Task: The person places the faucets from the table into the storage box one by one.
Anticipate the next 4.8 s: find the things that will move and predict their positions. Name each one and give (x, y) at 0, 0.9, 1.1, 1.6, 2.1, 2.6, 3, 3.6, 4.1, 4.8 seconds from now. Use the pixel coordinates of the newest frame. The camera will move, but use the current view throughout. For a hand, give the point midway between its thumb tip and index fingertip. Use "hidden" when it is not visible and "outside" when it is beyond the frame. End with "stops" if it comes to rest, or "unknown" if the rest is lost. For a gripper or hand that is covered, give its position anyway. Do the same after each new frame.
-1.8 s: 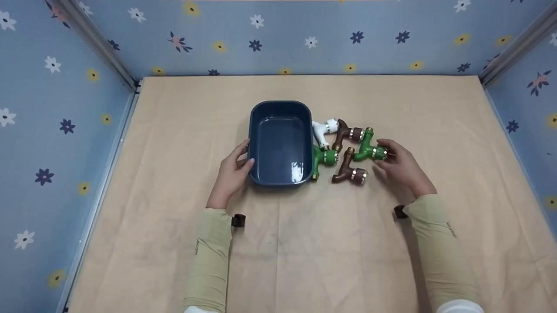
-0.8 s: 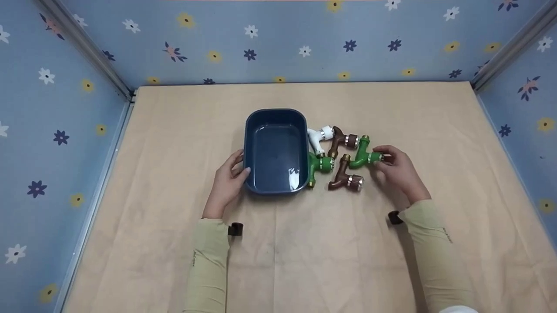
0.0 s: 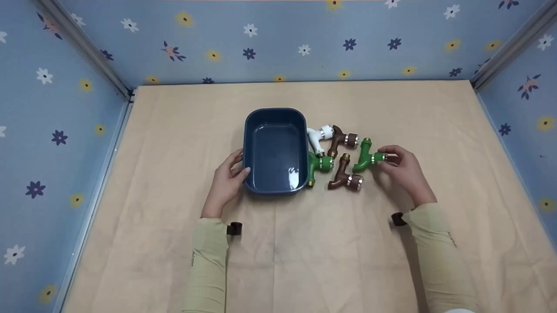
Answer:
green faucet: (366, 158) (368, 156) (366, 155) (355, 153) (339, 150) (327, 151) (315, 156) (295, 160) (287, 163) (281, 165)
right hand: (372, 153) (374, 153) (372, 151) (361, 149) (345, 145) (333, 146) (321, 151) (300, 155) (292, 158) (283, 159)

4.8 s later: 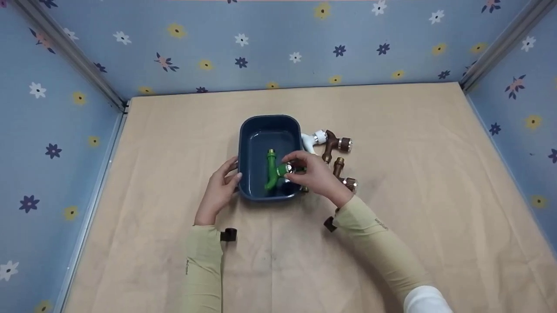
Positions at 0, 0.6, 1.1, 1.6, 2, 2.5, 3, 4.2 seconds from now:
green faucet: (275, 171) (266, 173) (266, 177) stops
right hand: (277, 165) (266, 167) (264, 170) (268, 168) (267, 169) (264, 162) (265, 157) (273, 156)

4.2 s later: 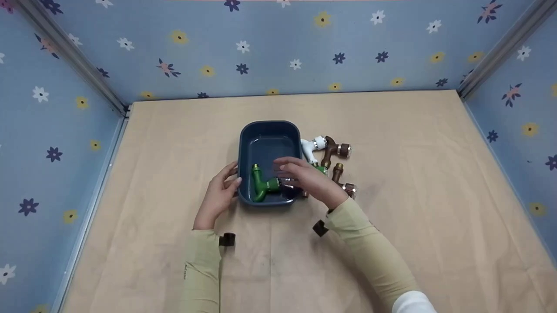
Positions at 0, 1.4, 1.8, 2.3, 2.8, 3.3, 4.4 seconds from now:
right hand: (272, 161) (319, 153) (338, 156) (347, 162) (353, 163) (358, 166) (352, 171)

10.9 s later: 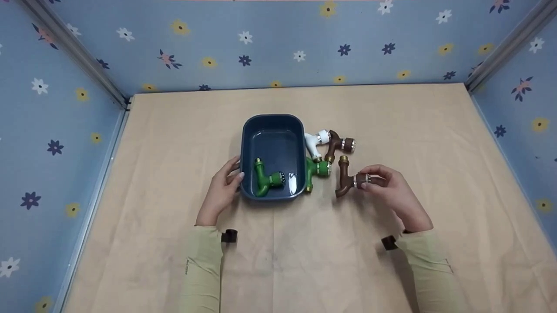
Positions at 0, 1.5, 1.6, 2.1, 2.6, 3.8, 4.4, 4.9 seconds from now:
brown faucet: (347, 180) (335, 167) (334, 166) (330, 165) (323, 164) (305, 155) (293, 153) (289, 155)
right hand: (355, 176) (342, 162) (342, 161) (337, 161) (329, 160) (311, 150) (298, 147) (293, 148)

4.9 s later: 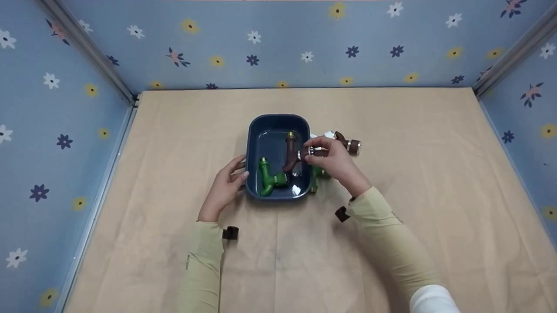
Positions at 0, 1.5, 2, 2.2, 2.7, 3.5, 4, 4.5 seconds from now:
brown faucet: (294, 155) (282, 155) stops
right hand: (299, 148) (282, 148) (279, 148) (279, 148) (278, 148) (281, 138) (288, 136) (291, 135)

